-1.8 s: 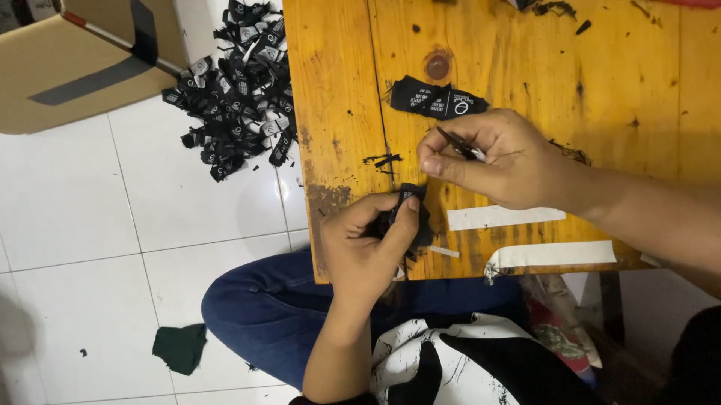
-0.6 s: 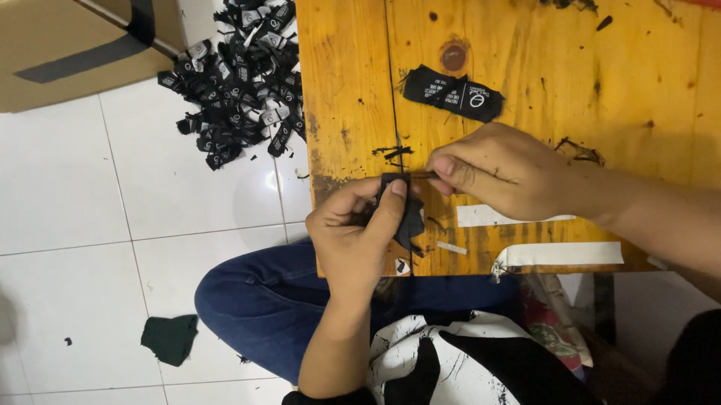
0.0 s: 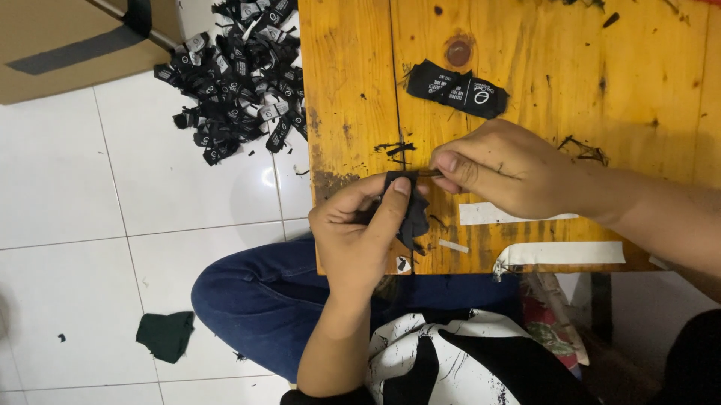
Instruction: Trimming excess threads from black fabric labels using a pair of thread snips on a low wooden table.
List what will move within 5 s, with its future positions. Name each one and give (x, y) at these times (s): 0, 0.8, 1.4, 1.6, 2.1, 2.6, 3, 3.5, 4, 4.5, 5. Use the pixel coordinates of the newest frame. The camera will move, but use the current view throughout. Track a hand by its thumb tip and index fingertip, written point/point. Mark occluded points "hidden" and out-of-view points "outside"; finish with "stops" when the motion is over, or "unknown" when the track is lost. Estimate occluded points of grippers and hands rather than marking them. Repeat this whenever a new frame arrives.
dark metal thread snips: (436, 172) (435, 171) (432, 173) (432, 174) (432, 172) (434, 173) (435, 174) (436, 173) (434, 172) (435, 171) (489, 167)
left hand: (410, 179)/(410, 170) (414, 181)/(414, 172) (419, 182)/(414, 170) (419, 181)/(413, 172) (420, 180)/(414, 171) (417, 183)/(412, 171) (419, 185)/(412, 172) (422, 187)/(414, 177) (421, 183)/(418, 176) (421, 183)/(420, 173) (428, 200)/(417, 153)
right hand: (443, 147)/(458, 200) (437, 147)/(473, 197) (439, 147)/(465, 202) (438, 146)/(468, 200) (434, 146)/(473, 198) (441, 146)/(471, 201) (438, 146)/(472, 199) (441, 141)/(473, 200) (432, 146)/(459, 199) (437, 141)/(472, 198) (430, 194)/(424, 182)

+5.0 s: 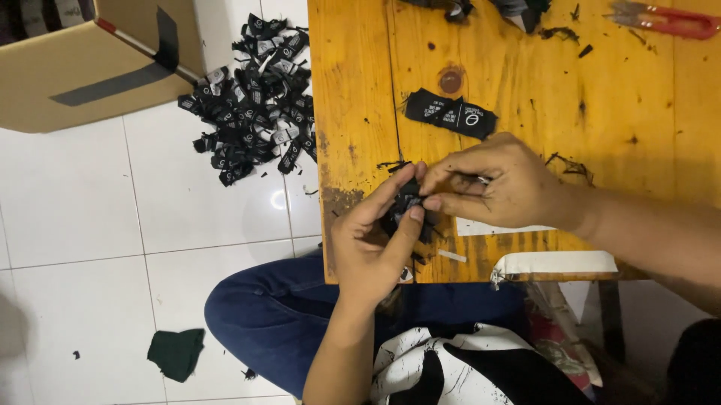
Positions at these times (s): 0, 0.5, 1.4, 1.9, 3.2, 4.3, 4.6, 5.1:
bunch of black fabric labels: (407, 207) (409, 202) (405, 197) (398, 194) (409, 206) (402, 201) (407, 199) (406, 193)
dark metal thread snips: (478, 179) (483, 184) (476, 172) (482, 173) (478, 169) (473, 205) (476, 185) (468, 165)
left hand: (424, 208)/(413, 167) (420, 209)/(372, 143) (414, 215)/(382, 199) (402, 204)/(408, 177) (426, 205)/(423, 195) (404, 192)/(405, 184) (390, 191)/(399, 179) (408, 200)/(404, 170)
right hand: (427, 204)/(421, 193) (430, 198)/(426, 192) (429, 180)/(428, 173) (436, 188)/(430, 171) (431, 195)/(428, 184) (421, 229)/(416, 213) (432, 209)/(430, 200) (424, 195)/(428, 192)

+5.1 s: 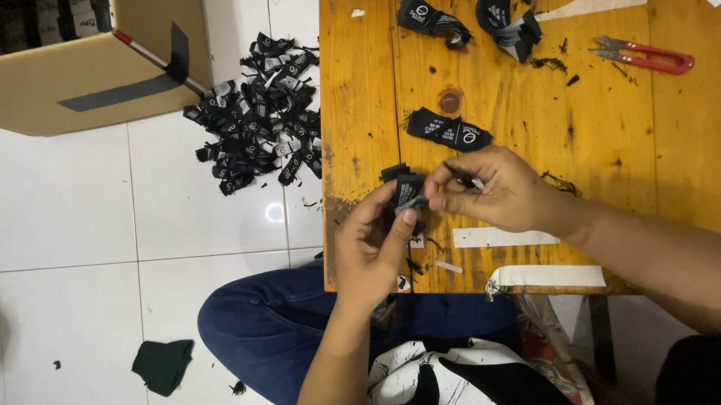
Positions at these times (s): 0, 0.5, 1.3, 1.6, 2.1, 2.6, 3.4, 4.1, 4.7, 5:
bunch of black fabric labels: (408, 202) (406, 209) (404, 217) (402, 216) (402, 215) (404, 205) (412, 207) (407, 211) (415, 223) (418, 224)
dark metal thread snips: (466, 178) (473, 188) (471, 181) (471, 178) (468, 187) (474, 179) (474, 177) (465, 206) (473, 189) (476, 187)
left hand: (410, 209)/(407, 180) (421, 218)/(420, 200) (418, 209)/(418, 203) (407, 207)/(411, 204) (412, 208)/(409, 198) (424, 217)/(399, 166) (428, 222)/(392, 189) (398, 201)/(408, 174) (418, 215)/(413, 188) (421, 217)/(420, 194)
right hand: (425, 205)/(428, 202) (431, 204)/(429, 201) (431, 207)/(430, 202) (430, 191)/(427, 195) (424, 221)/(425, 200) (429, 203)/(428, 196) (431, 197)/(431, 185) (419, 214)/(413, 205) (427, 190)/(426, 199) (429, 208)/(427, 198)

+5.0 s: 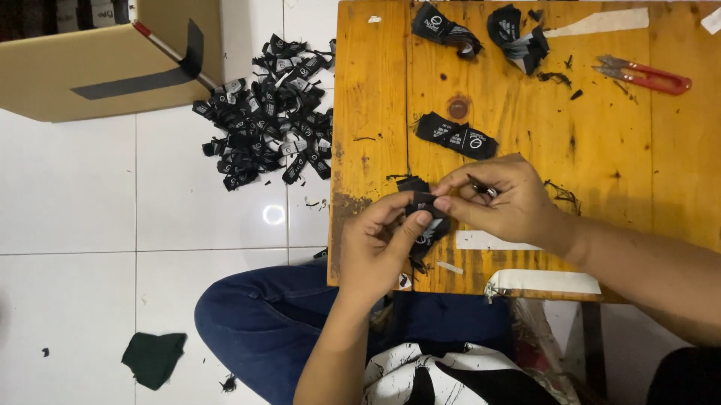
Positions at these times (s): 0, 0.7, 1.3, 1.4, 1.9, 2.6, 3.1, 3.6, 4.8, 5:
dark metal thread snips: (482, 187) (482, 188) (487, 167) (488, 169) (480, 185) (444, 189) (437, 194) stops
left hand: (428, 213)/(427, 192) (431, 215)/(431, 207) (435, 219)/(434, 208) (435, 219)/(436, 209) (438, 217)/(439, 207) (424, 207)/(420, 194) stops
right hand: (436, 205)/(434, 196) (436, 210)/(438, 200) (448, 173)/(442, 173) (450, 187)/(447, 182) (441, 191)/(433, 195) (453, 169)/(440, 208) (446, 172)/(446, 214) (443, 173)/(454, 216) (442, 172)/(460, 217) (440, 172)/(460, 218)

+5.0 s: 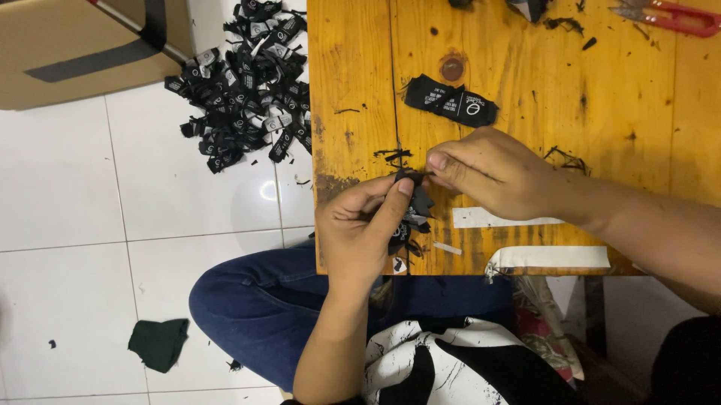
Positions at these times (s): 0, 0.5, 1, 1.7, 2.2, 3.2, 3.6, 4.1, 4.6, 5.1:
bunch of black fabric labels: (412, 211) (414, 211) (414, 210) (418, 209) (418, 209) (407, 200) (405, 189) (416, 194) (421, 206) (419, 209)
dark metal thread snips: (427, 172) (428, 174) (428, 173) (428, 174) (427, 173) (478, 173) (477, 168) (481, 163) stops
left hand: (410, 186)/(406, 175) (413, 187)/(407, 176) (413, 186)/(408, 175) (418, 185)/(412, 173) (418, 184)/(413, 172) (403, 178)/(398, 158) (386, 178)/(395, 150) (425, 197)/(421, 167) (419, 191)/(419, 179) (417, 186)/(417, 175)
right hand: (432, 148)/(457, 198) (431, 148)/(453, 198) (434, 150)/(457, 199) (429, 147)/(454, 197) (429, 147)/(447, 198) (423, 209)/(421, 185) (428, 185)/(422, 181) (431, 170)/(427, 167) (428, 183)/(428, 174) (431, 172)/(427, 173)

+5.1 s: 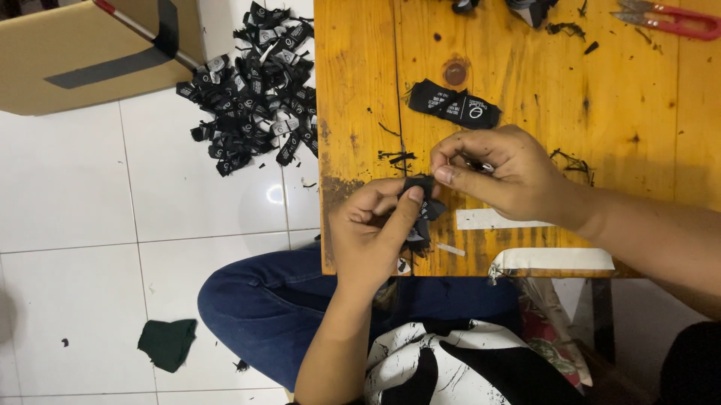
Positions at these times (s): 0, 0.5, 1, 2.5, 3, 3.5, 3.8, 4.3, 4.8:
bunch of black fabric labels: (421, 211) (419, 209) (405, 214) (409, 217) (410, 217) (416, 216) stops
dark metal thread snips: (480, 164) (476, 152) (432, 173) (430, 179) stops
left hand: (419, 189)/(419, 178) (418, 187)/(417, 176) (399, 187)/(397, 180) (414, 189)/(410, 179) (419, 188)/(412, 177) stops
right hand: (433, 175)/(429, 176) (436, 167)/(429, 173) (438, 137)/(437, 198) (423, 154)/(446, 208) (424, 150)/(447, 207) (423, 158)/(448, 207) stops

